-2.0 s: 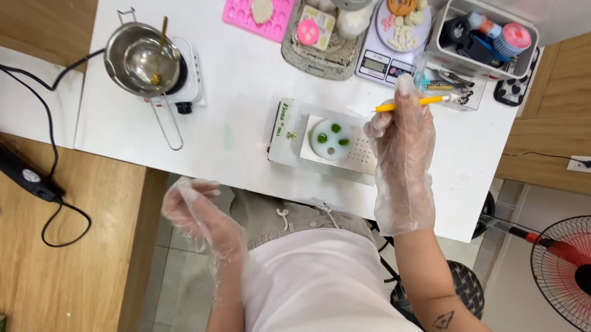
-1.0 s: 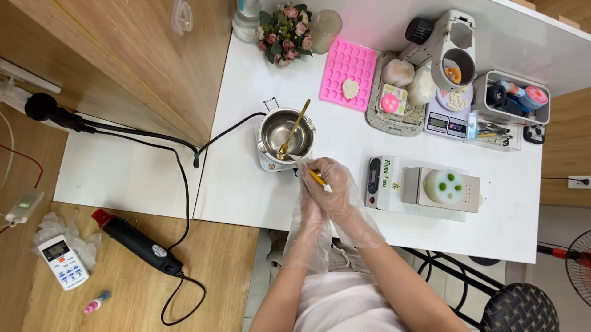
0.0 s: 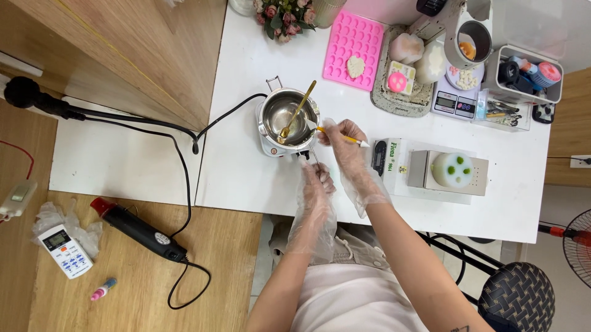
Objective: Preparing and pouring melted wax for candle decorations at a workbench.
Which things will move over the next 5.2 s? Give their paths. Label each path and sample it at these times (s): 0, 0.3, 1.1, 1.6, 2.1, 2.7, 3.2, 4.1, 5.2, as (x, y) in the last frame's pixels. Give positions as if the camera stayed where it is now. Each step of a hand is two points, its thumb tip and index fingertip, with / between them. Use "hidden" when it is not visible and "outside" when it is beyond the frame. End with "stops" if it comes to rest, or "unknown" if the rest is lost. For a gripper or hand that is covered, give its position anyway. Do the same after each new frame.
yellow-handled sculpting tool: (340, 136) (343, 138) (338, 141) (355, 136) (350, 136) (353, 141) (351, 146) (553, 193) (500, 149)
left hand: (302, 161)/(324, 173) (301, 159)/(322, 171) (302, 159)/(323, 172) (301, 158)/(324, 173) (300, 158)/(322, 171) (297, 162)/(319, 176) (296, 162)/(316, 175) (269, 186)/(280, 187) (398, 201)/(386, 200)
right hand: (327, 122)/(332, 131) (330, 124)/(333, 137) (325, 136)/(328, 138) (346, 126)/(349, 132) (341, 123)/(346, 130) (340, 128)/(344, 134) (338, 140)/(340, 141) (530, 175)/(532, 178) (492, 146)/(489, 148)

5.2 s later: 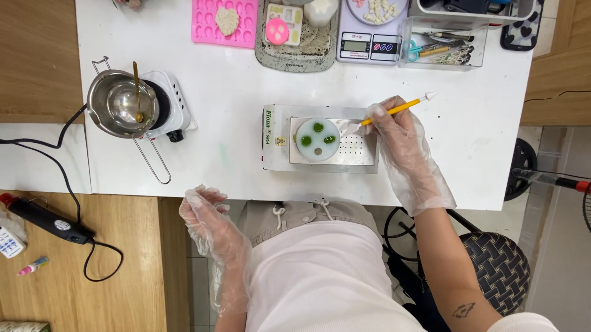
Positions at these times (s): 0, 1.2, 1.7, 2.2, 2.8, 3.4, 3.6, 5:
yellow-handled sculpting tool: (393, 111) (379, 104) (374, 104) (368, 107) (368, 110) (367, 116) (366, 117) (185, 120)
steel melting pot with wire handle: (122, 103) (122, 103) (122, 103) (122, 103) (122, 103) (122, 103) (122, 103) (141, 110)
left hand: (192, 197)/(203, 193) (190, 199)/(203, 193) (189, 200)/(202, 192) (188, 200)/(201, 193) (191, 197)/(204, 191) (189, 193)/(202, 187) (190, 192)/(203, 186) (168, 164)/(191, 162)
right hand: (379, 109)/(381, 111) (362, 103)/(366, 109) (358, 104)/(361, 109) (349, 107)/(353, 116) (349, 112)/(352, 117) (347, 114)/(350, 119) (347, 114)/(349, 120) (165, 110)/(185, 121)

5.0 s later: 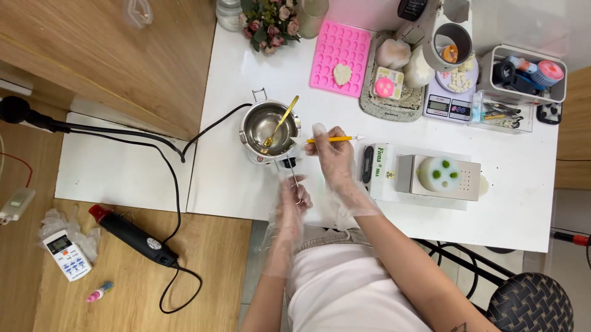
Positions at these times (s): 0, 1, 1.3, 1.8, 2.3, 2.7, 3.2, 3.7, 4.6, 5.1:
yellow-handled sculpting tool: (331, 139) (323, 158) (353, 175) (499, 192) (546, 157) (511, 142) (496, 136) (497, 137) (453, 134) (449, 134)
steel melting pot with wire handle: (270, 128) (271, 127) (272, 127) (278, 125) (290, 136) stops
left hand: (286, 179)/(302, 179) (283, 179)/(299, 184) (282, 179)/(299, 186) (279, 174)/(297, 185) (270, 209)/(283, 206) (296, 257)/(307, 258) (388, 224)/(379, 220) (395, 219)/(388, 215) (398, 224)/(392, 219) (399, 222)/(393, 218)
right hand: (318, 129)/(324, 140) (310, 151)/(314, 154) (338, 168)/(340, 169) (476, 171)/(479, 170) (538, 145)/(530, 150) (498, 139)/(492, 142) (484, 137)/(481, 142) (488, 136)/(483, 142) (449, 140)/(445, 143) (447, 139)/(437, 140)

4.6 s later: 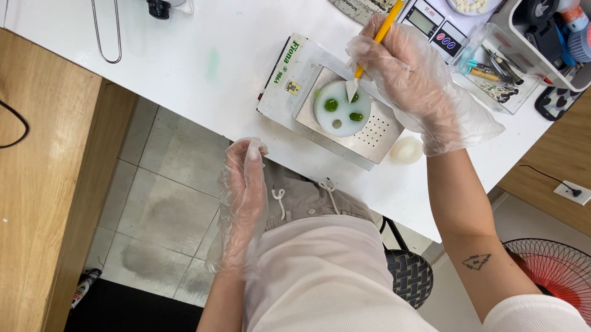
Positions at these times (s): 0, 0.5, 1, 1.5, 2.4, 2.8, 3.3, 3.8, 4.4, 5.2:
yellow-handled sculpting tool: (378, 39) (377, 40) (374, 38) (374, 40) (375, 36) (376, 33) (382, 32) (423, 67) outside (201, 0)
left hand: (254, 151)/(257, 144) (255, 150)/(259, 144) (255, 150)/(259, 145) (254, 150)/(257, 144) (251, 148)/(257, 144) (251, 149)/(257, 144) (251, 147)/(258, 143) (133, 119)/(144, 105) (130, 22)/(168, 32) (125, 15)/(159, 41)
right hand: (365, 44)/(364, 53) (367, 45)/(360, 49) (360, 42)/(357, 51) (358, 42)/(356, 52) (355, 37)/(357, 54) (355, 34)/(357, 51) (362, 33)/(362, 48) (410, 37)/(401, 61) outside outside

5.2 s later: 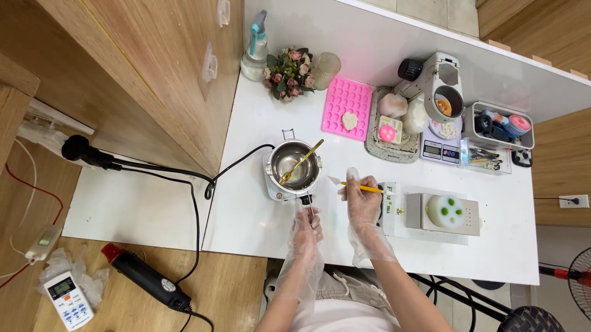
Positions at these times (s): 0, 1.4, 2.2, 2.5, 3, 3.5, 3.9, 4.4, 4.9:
yellow-handled sculpting tool: (361, 187) (467, 263) (511, 187) (508, 188) (499, 172) (491, 174) (482, 173) (479, 178) (523, 166)
steel melting pot with wire handle: (294, 166) (318, 165) stops
left hand: (300, 208)/(318, 215) (305, 211)/(303, 215) (438, 199)/(422, 191) (437, 196)/(423, 191) (427, 201)/(415, 194) (413, 198)/(403, 194) (414, 198)/(403, 194) (415, 198)/(406, 192) (361, 203)/(346, 202)
right hand: (348, 176)/(354, 187) (448, 245)/(449, 252) (511, 177)/(505, 187) (502, 178)/(499, 190) (487, 164)/(487, 178) (476, 168)/(482, 183) (469, 166)/(478, 181) (466, 170)/(474, 187) (504, 158)/(509, 168)

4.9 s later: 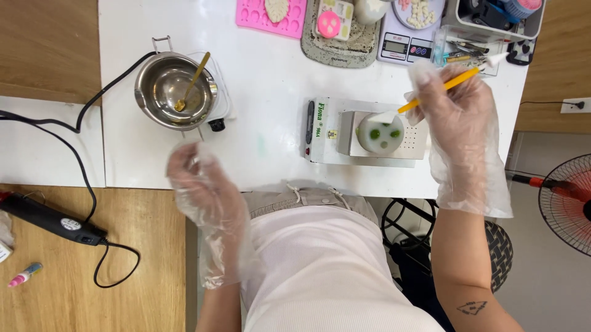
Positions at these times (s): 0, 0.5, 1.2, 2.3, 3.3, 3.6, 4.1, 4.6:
yellow-handled sculpting tool: (440, 89) (268, 121) (281, 128) (425, 141) (428, 134) (453, 116) (269, 115) (265, 113)
steel melting pot with wire handle: (175, 90) (175, 90) (190, 105) (188, 101) (188, 101) (188, 101) (188, 101) (182, 99)
left hand: (214, 148)/(206, 144) (208, 166)/(232, 157) (208, 164)/(237, 171) (134, 196)/(146, 176) (115, 192)/(140, 174) (110, 187)/(126, 180) (214, 161)/(237, 156) (203, 155)/(235, 157)
right hand: (416, 77)/(424, 92) (252, 114)/(259, 121) (265, 119)/(272, 126) (416, 128)/(414, 140) (412, 126)/(417, 139) (427, 110)/(436, 120) (256, 106)/(264, 114) (251, 105)/(257, 110)

